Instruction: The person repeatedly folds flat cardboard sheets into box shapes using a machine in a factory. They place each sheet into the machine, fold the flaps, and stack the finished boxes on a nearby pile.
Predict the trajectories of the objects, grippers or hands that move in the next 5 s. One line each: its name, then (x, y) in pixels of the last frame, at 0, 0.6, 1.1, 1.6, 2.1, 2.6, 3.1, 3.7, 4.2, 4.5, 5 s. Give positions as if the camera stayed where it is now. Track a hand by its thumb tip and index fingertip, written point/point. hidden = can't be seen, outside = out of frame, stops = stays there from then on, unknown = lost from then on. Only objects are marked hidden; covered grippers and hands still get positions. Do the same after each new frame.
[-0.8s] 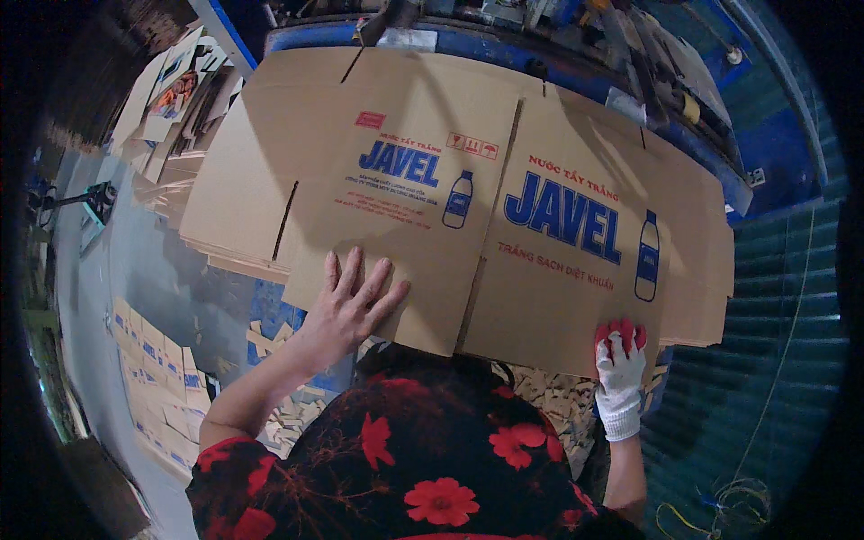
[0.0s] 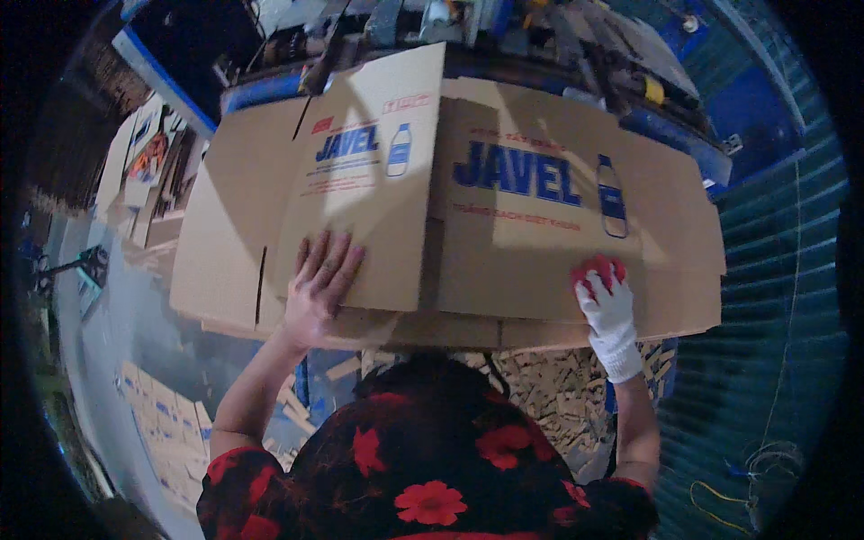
JAVEL printed cardboard box sheet: (452, 196) (456, 79) outside hidden hidden hidden hidden hidden hidden hidden hidden
JAVEL printed cardboard box sheet: (232, 216) (232, 216) (365, 228) (431, 245) (475, 254) (439, 252) (427, 263) (446, 235) (443, 252) (440, 253) (464, 223)
left hand: (352, 293)/(359, 250) (380, 142)/(393, 108) (202, 246)/(181, 254) (187, 302)/(166, 300) (188, 320)/(185, 304) (329, 344)/(353, 313) (339, 323)/(345, 273) (294, 194)/(307, 207) (360, 258)/(355, 217) (375, 359)/(382, 302) (325, 321)/(331, 278)
right hand: (588, 300)/(583, 287) (582, 163)/(563, 138) (656, 242)/(668, 220) (671, 362)/(683, 355) (639, 380)/(651, 365) (600, 380)/(595, 350) (572, 317)/(575, 267) (450, 257)/(453, 221) (445, 266)/(446, 222) (548, 391)/(548, 346) (575, 348)/(564, 320)

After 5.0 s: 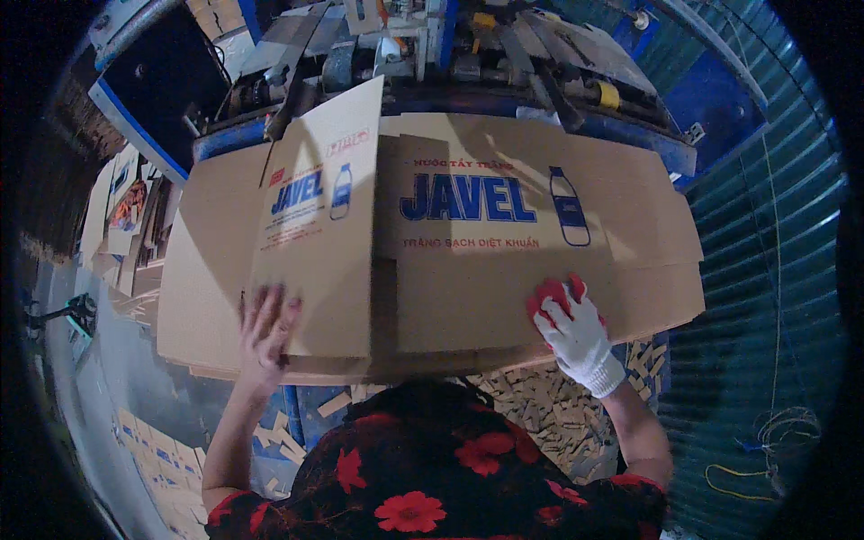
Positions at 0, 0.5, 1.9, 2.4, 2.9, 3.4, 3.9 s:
JAVEL printed cardboard box sheet: (425, 236) (407, 160) hidden hidden hidden hidden hidden
JAVEL printed cardboard box sheet: (209, 256) (209, 256) (406, 274) (392, 290) (407, 272) (414, 155) (331, 52)
left hand: (300, 343)/(301, 299) (300, 241)/(310, 208) (167, 349)/(160, 345) (289, 376)/(285, 339) (315, 367)/(331, 335) (333, 236)/(338, 199) (264, 209)/(261, 194)
right hand: (554, 345)/(538, 318) (540, 256)/(522, 229) (657, 360)/(669, 343) (577, 382)/(562, 362) (565, 363)/(550, 347) (555, 226)/(531, 206) (581, 164)/(578, 135)

